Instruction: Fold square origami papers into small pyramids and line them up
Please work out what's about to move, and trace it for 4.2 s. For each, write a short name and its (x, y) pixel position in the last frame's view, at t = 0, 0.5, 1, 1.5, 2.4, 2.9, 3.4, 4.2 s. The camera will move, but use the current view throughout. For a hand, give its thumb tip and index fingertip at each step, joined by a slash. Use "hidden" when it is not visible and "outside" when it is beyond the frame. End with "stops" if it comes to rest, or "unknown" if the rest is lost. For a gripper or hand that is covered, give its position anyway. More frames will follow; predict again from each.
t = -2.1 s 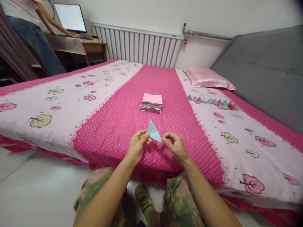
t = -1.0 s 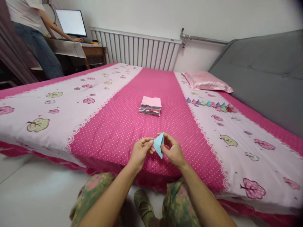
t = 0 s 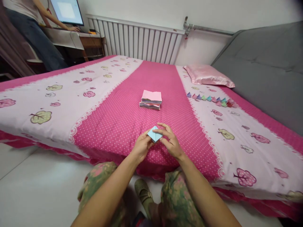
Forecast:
light blue origami paper: (155, 134) (155, 135) (158, 139) stops
left hand: (156, 134)/(158, 129) (157, 137)/(158, 131) (161, 138)/(164, 137) (165, 143)/(165, 148) (154, 141)/(158, 142) (154, 143)/(157, 140) (154, 142)/(157, 141) (153, 137)/(153, 138)
right hand: (160, 137)/(154, 131) (156, 136)/(153, 127) (159, 134)/(157, 136) (160, 133)/(159, 135) (160, 136)/(159, 133) (163, 144)/(158, 139) (161, 144)/(157, 140) (158, 137)/(159, 140)

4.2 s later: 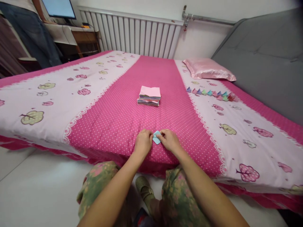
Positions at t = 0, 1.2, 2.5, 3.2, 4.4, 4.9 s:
left hand: (152, 135)/(152, 136) (153, 136)/(155, 136) (150, 137)/(152, 138) (157, 133)/(156, 135) (158, 135)/(157, 140) (159, 137)/(158, 138)
right hand: (157, 135)/(158, 138) (158, 134)/(159, 140) (156, 134)/(157, 134) (155, 136)/(155, 129) (158, 135)/(156, 133) (158, 138)/(158, 130)

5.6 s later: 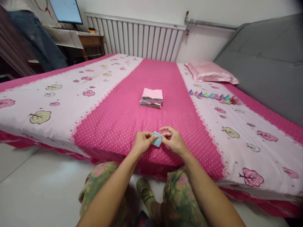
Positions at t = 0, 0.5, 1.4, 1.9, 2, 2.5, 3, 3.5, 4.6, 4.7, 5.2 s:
light blue origami paper: (157, 139) (158, 140) (161, 141) (160, 141) (161, 142) (163, 143) (162, 136) (154, 133) (157, 132) stops
left hand: (159, 136)/(157, 139) (160, 136)/(158, 141) (158, 143)/(158, 145) (159, 142)/(158, 145) (159, 143)/(158, 146) (159, 144)/(163, 146) (163, 141)/(163, 137) (157, 137)/(154, 138) (156, 136)/(157, 129) (156, 136)/(156, 129) (156, 135)/(157, 132)
right hand: (161, 138)/(160, 131) (159, 140)/(158, 132) (160, 138)/(159, 138) (159, 139)/(158, 139) (159, 139)/(159, 139) (162, 139)/(161, 140) (164, 134)/(166, 133) (157, 136)/(158, 134) (159, 136)/(158, 129) (159, 135)/(158, 129) (160, 135)/(159, 134)

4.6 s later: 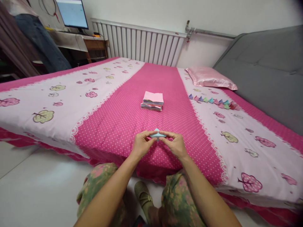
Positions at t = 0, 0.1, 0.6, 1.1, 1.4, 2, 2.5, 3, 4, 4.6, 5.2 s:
left hand: (157, 138)/(158, 131) (156, 138)/(156, 131) (156, 137)/(157, 134) (154, 136)/(154, 132) (154, 137)/(154, 135) (157, 139)/(157, 136) (158, 138)/(159, 139) (157, 140)/(157, 139) (157, 139)/(156, 140) (157, 139)/(155, 139) (155, 136)/(158, 134)
right hand: (160, 138)/(159, 131) (160, 137)/(159, 132) (160, 137)/(159, 136) (161, 136)/(161, 134) (161, 137)/(160, 135) (161, 136)/(160, 136) (161, 138)/(161, 138) (161, 140)/(162, 138) (161, 138)/(159, 139) (162, 137)/(160, 137) (160, 139)/(158, 135)

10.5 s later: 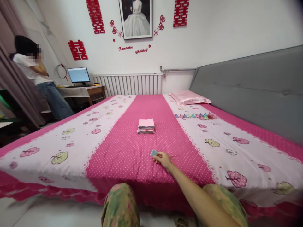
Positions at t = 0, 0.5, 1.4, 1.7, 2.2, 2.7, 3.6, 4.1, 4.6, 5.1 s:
light blue origami paper: (154, 153) (156, 151) (169, 126) (169, 127) (168, 127) (169, 128) (167, 129) stops
right hand: (153, 157)/(153, 157) (155, 153)/(155, 156) (168, 129)/(169, 131) (167, 129)/(169, 131) (168, 128)/(167, 130) (170, 127)/(169, 126) (169, 128)/(169, 128) stops

